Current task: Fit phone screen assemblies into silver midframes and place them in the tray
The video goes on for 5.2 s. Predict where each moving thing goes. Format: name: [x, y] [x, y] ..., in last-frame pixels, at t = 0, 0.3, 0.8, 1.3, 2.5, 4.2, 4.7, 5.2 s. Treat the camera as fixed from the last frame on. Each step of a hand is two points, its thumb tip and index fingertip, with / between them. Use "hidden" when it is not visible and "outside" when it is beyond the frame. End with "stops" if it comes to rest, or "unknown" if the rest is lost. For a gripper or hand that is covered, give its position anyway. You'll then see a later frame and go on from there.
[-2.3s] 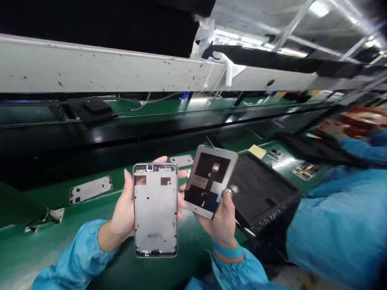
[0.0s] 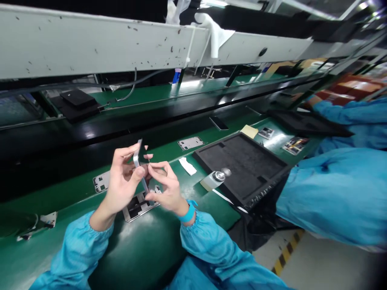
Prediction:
silver phone midframe: [140, 165] [148, 187] [159, 203] [133, 179] [143, 156] hidden hidden hidden
black phone screen assembly: [144, 165] [147, 185] [157, 204] [132, 178] [153, 156] [200, 131] stops
silver phone midframe: [190, 143] [190, 143] [190, 143] [190, 143] [190, 143] [190, 143] [289, 106] [178, 126]
black phone screen assembly: [140, 205] [140, 205] [140, 205] [140, 205] [152, 197] hidden hidden [161, 184]
left hand: [145, 168]/[139, 148] [124, 150]/[149, 152] [149, 169]/[167, 169] [102, 142]/[126, 143] [120, 126]/[141, 127] [188, 118]/[183, 116] [219, 130]/[216, 125] [159, 107]/[164, 108]
right hand: [140, 201]/[140, 169] [166, 172]/[159, 147] [170, 170]/[160, 188] [155, 191]/[154, 209] [144, 212]/[141, 191] unknown

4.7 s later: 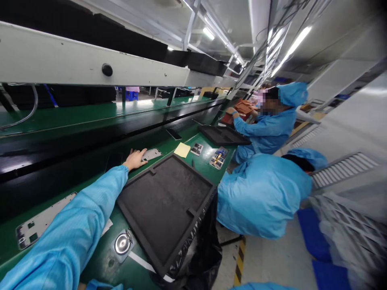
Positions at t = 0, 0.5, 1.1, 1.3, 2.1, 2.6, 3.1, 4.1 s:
silver phone midframe: [151, 155] [64, 171] [83, 267] [101, 267] [106, 231] [68, 207] [55, 260] [46, 246]
black phone screen assembly: hidden outside [25, 271] outside outside outside hidden outside
left hand: [148, 157]/[146, 151] [14, 151]/[41, 147] outside/[34, 280] outside/[24, 281] outside unknown

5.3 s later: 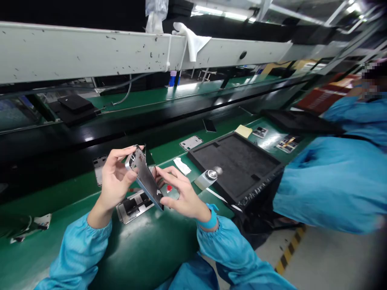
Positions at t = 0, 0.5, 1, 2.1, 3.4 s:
silver phone midframe: [145, 177] [146, 176] [139, 176] [159, 199] [129, 179]
black phone screen assembly: [154, 171] [150, 167] [142, 174] [159, 201] [130, 178]
left hand: [136, 172]/[135, 151] [146, 170]/[140, 154] [128, 159]/[136, 146] [156, 172]/[168, 169] [84, 149]/[115, 147]
right hand: [161, 202]/[154, 167] [155, 202]/[152, 164] [143, 196]/[141, 172] [157, 171]/[155, 183] [140, 204]/[149, 215]

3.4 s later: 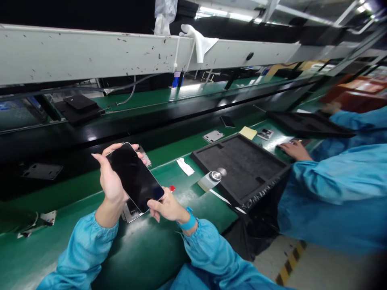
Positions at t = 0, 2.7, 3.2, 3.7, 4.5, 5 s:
black phone screen assembly: [134, 177] [208, 128] stops
silver phone midframe: [212, 136] [212, 136] [212, 132] [152, 147] [138, 175] [156, 193]
black phone screen assembly: [133, 211] hidden hidden [175, 182] [153, 168] [163, 147]
left hand: [92, 148]/[121, 147] [231, 132]/[227, 122] [229, 128]/[226, 119] [179, 112]/[171, 108] [117, 145]/[132, 141] [145, 157]/[165, 157]

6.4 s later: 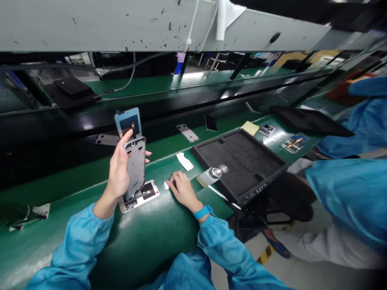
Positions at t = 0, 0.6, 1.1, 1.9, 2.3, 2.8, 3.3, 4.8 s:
silver phone midframe: [135, 168] [137, 178] [131, 170] [103, 149] [110, 147] [121, 150] [118, 150] [152, 170]
black phone screen assembly: [129, 126] [149, 129] [157, 133] [149, 156] [143, 153] [135, 148] [126, 149] [150, 171]
left hand: [120, 144]/[133, 130] [114, 136]/[149, 129] [98, 136]/[139, 124] [55, 126]/[77, 110] [83, 132]/[92, 119] [109, 139]/[104, 124] [111, 140]/[105, 125] [141, 132]/[155, 142]
right hand: [168, 182]/[170, 185] [175, 147]/[161, 152] [167, 147]/[150, 151] [156, 178]/[147, 154] [152, 183]/[142, 151] [139, 179]/[134, 142] [133, 183]/[128, 147] [163, 138]/[145, 151]

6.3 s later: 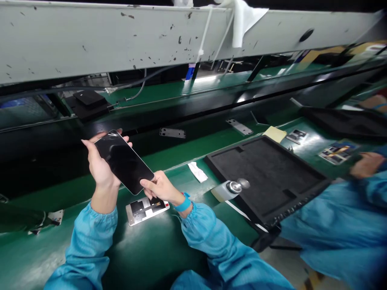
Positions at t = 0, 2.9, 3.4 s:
silver phone midframe: [239, 126] [280, 112] [265, 114]
left hand: [84, 133]/[107, 133] [244, 128]/[253, 115] [225, 130]/[225, 119]

